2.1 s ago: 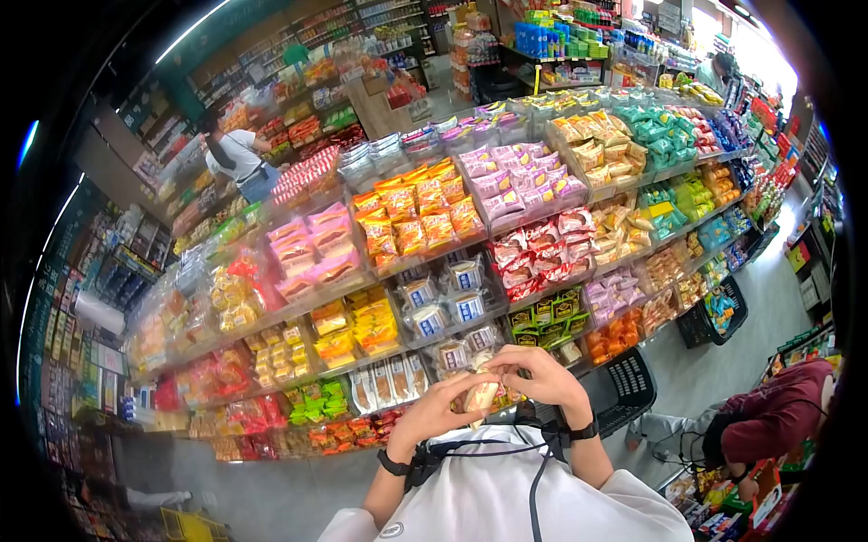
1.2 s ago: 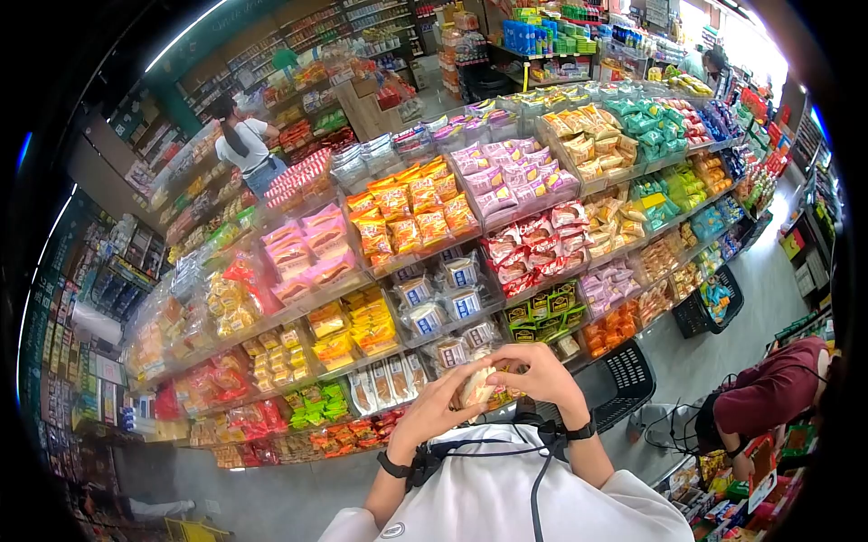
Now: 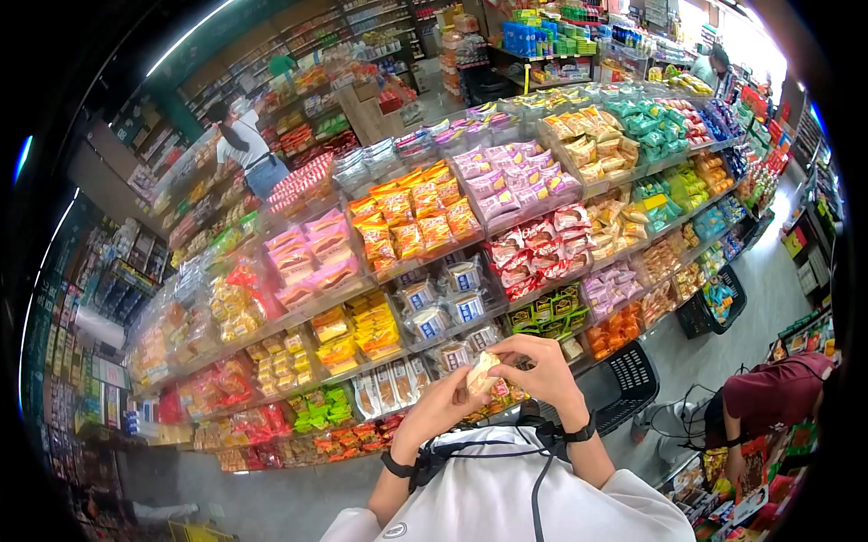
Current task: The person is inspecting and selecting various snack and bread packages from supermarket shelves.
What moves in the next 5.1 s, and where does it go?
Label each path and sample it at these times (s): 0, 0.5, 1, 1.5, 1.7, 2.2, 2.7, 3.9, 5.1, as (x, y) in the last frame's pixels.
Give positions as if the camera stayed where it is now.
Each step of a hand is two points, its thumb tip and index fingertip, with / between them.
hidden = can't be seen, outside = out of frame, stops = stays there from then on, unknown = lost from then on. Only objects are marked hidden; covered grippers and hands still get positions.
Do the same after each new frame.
left hand: (485, 400)/(474, 371) (489, 408)/(476, 377) (483, 404)/(472, 387) (496, 414)/(484, 394) (497, 411)/(485, 393) (485, 408)/(473, 391) (480, 400)/(468, 380) (481, 397)/(470, 363) (487, 397)/(475, 363)
right hand: (491, 371)/(492, 350) (494, 377)/(494, 354) (493, 378)/(492, 354) (508, 366)/(504, 350) (508, 365)/(504, 350) (502, 370)/(497, 352) (499, 369)/(495, 348) (506, 371)/(504, 343) (518, 361)/(510, 342)

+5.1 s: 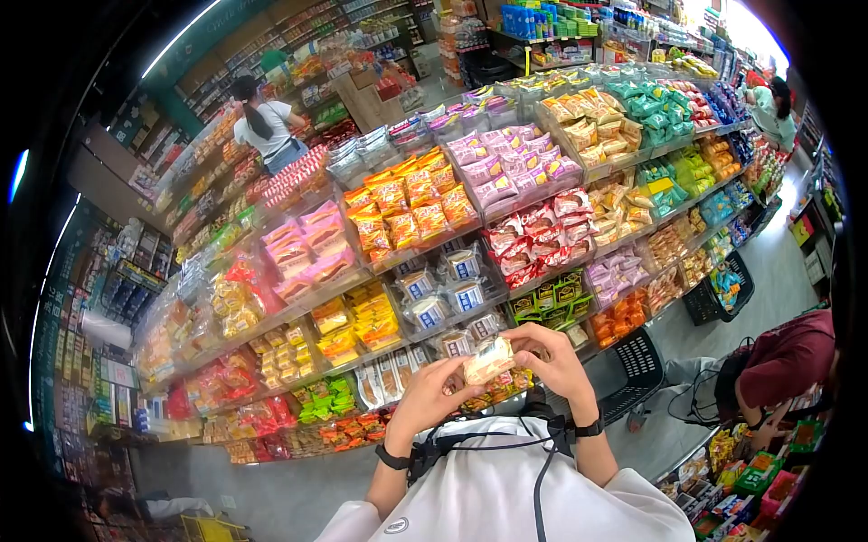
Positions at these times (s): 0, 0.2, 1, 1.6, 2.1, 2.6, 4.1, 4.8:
left hand: (481, 392)/(470, 356) (480, 392)/(470, 358) (479, 394)/(466, 368) (484, 399)/(476, 363) (485, 398)/(476, 374) (485, 398)/(475, 376) (481, 404)/(471, 372) (485, 404)/(473, 379)
right hand: (511, 356)/(504, 336) (511, 357)/(507, 338) (511, 356)/(503, 333) (506, 377)/(507, 346) (505, 368)/(507, 344) (505, 363)/(507, 343) (500, 375)/(502, 347) (504, 363)/(505, 349)

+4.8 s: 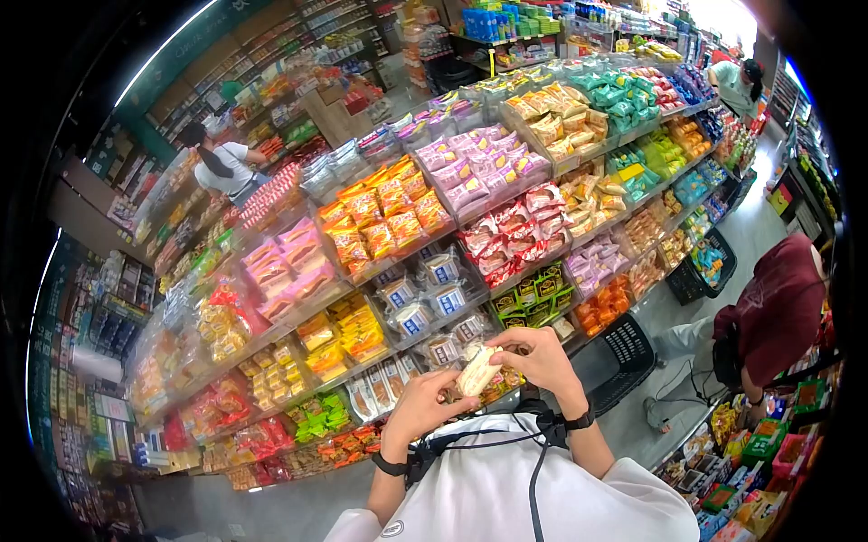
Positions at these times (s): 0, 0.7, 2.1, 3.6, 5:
beige wrapped bread package: (477, 371) (480, 371) (487, 378) (475, 394) (431, 429)
left hand: (477, 401)/(463, 378) (476, 401)/(465, 382) (479, 406)/(472, 381) (471, 424)/(464, 405) (425, 457)/(421, 434)
right hand: (491, 358)/(491, 345) (495, 359)/(487, 337) (491, 369)/(471, 360) (478, 384)/(464, 381) (427, 431)/(420, 416)

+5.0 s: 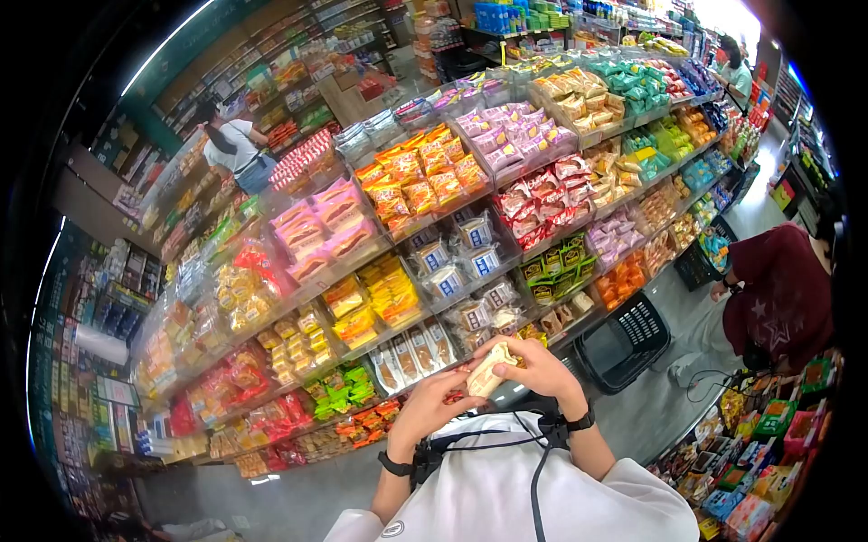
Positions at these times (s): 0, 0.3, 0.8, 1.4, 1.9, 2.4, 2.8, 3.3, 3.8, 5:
beige wrapped bread package: (490, 370) (502, 352) (528, 323) (632, 144) (608, 109) stops
orange snack bag: (468, 175) (468, 175) (468, 175) (468, 175) (468, 175) (468, 175) (468, 175) (468, 175) (468, 175) (496, 159)
left hand: (482, 403)/(475, 381) (492, 385)/(481, 358) (502, 337)/(506, 341) (506, 302)/(513, 300) (505, 313)/(505, 312) (513, 288)/(512, 287) (505, 293)/(504, 298) (458, 308)/(455, 312) (435, 241)/(438, 233) (511, 193)/(506, 164)
right hand: (490, 368)/(480, 356) (505, 354)/(496, 338) (542, 318)/(543, 305) (644, 138)/(640, 151) (610, 106)/(613, 117) (632, 139)/(634, 133) (603, 170)/(597, 172) (611, 309)/(609, 312) (601, 408)/(596, 409) (618, 360)/(612, 363)

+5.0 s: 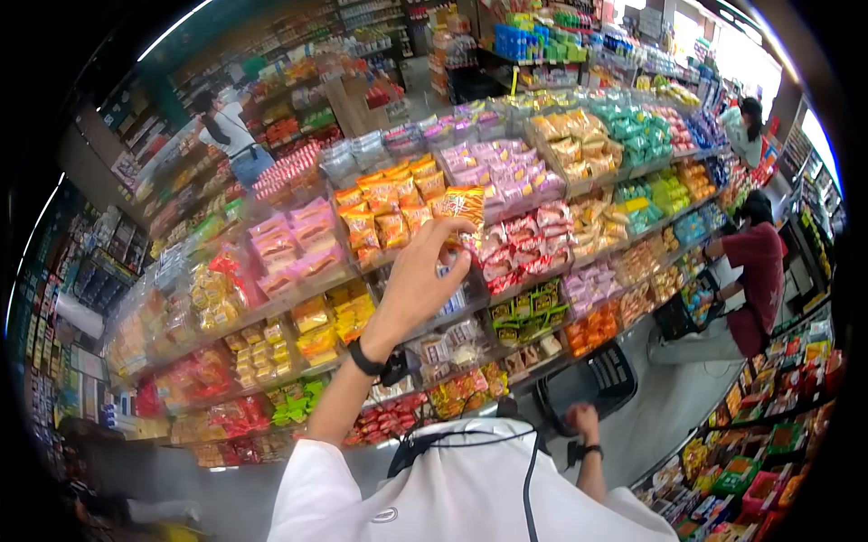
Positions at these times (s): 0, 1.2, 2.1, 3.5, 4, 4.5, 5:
orange snack bag: (462, 214) (443, 352) (449, 378) (489, 360) (496, 359) (505, 355) (497, 355)
left hand: (467, 257)/(468, 225) (429, 366)/(451, 350) (443, 399)/(466, 375) (489, 396)/(462, 321) (498, 395)/(478, 329) (509, 394)/(483, 325) (501, 394)/(480, 329)
right hand: (575, 409)/(568, 412) (443, 389)/(425, 308) (435, 405)/(419, 348) (463, 380)/(454, 331) (475, 376)/(463, 334) (488, 376)/(465, 332) (482, 392)/(463, 330)

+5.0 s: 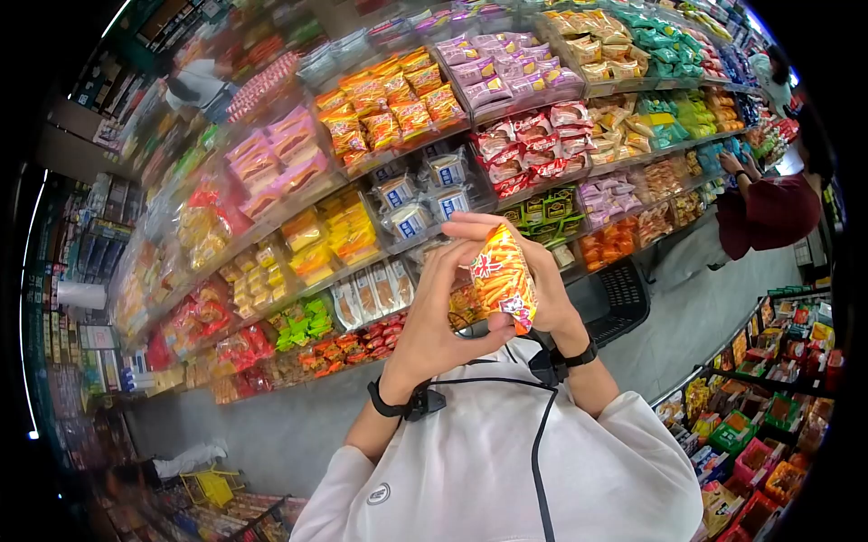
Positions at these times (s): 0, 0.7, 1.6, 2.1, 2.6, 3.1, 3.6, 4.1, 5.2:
orange snack bag: (503, 278) (493, 278) (490, 278) (459, 269) (458, 273) (457, 285) (440, 303) (421, 303) (384, 307)
left hand: (506, 328)/(480, 247) (495, 324)/(472, 247) (495, 322)/(470, 246) (457, 310)/(433, 235) (459, 307)/(442, 238) (463, 322)/(441, 252) (451, 334)/(425, 276) (438, 338)/(409, 282) (407, 331)/(371, 286)
right hand: (480, 335)/(457, 250) (467, 325)/(452, 251) (481, 327)/(455, 238) (491, 336)/(477, 208) (482, 335)/(472, 218) (480, 346)/(461, 235) (469, 356)/(442, 249) (451, 341)/(432, 240) (397, 335)/(398, 318)

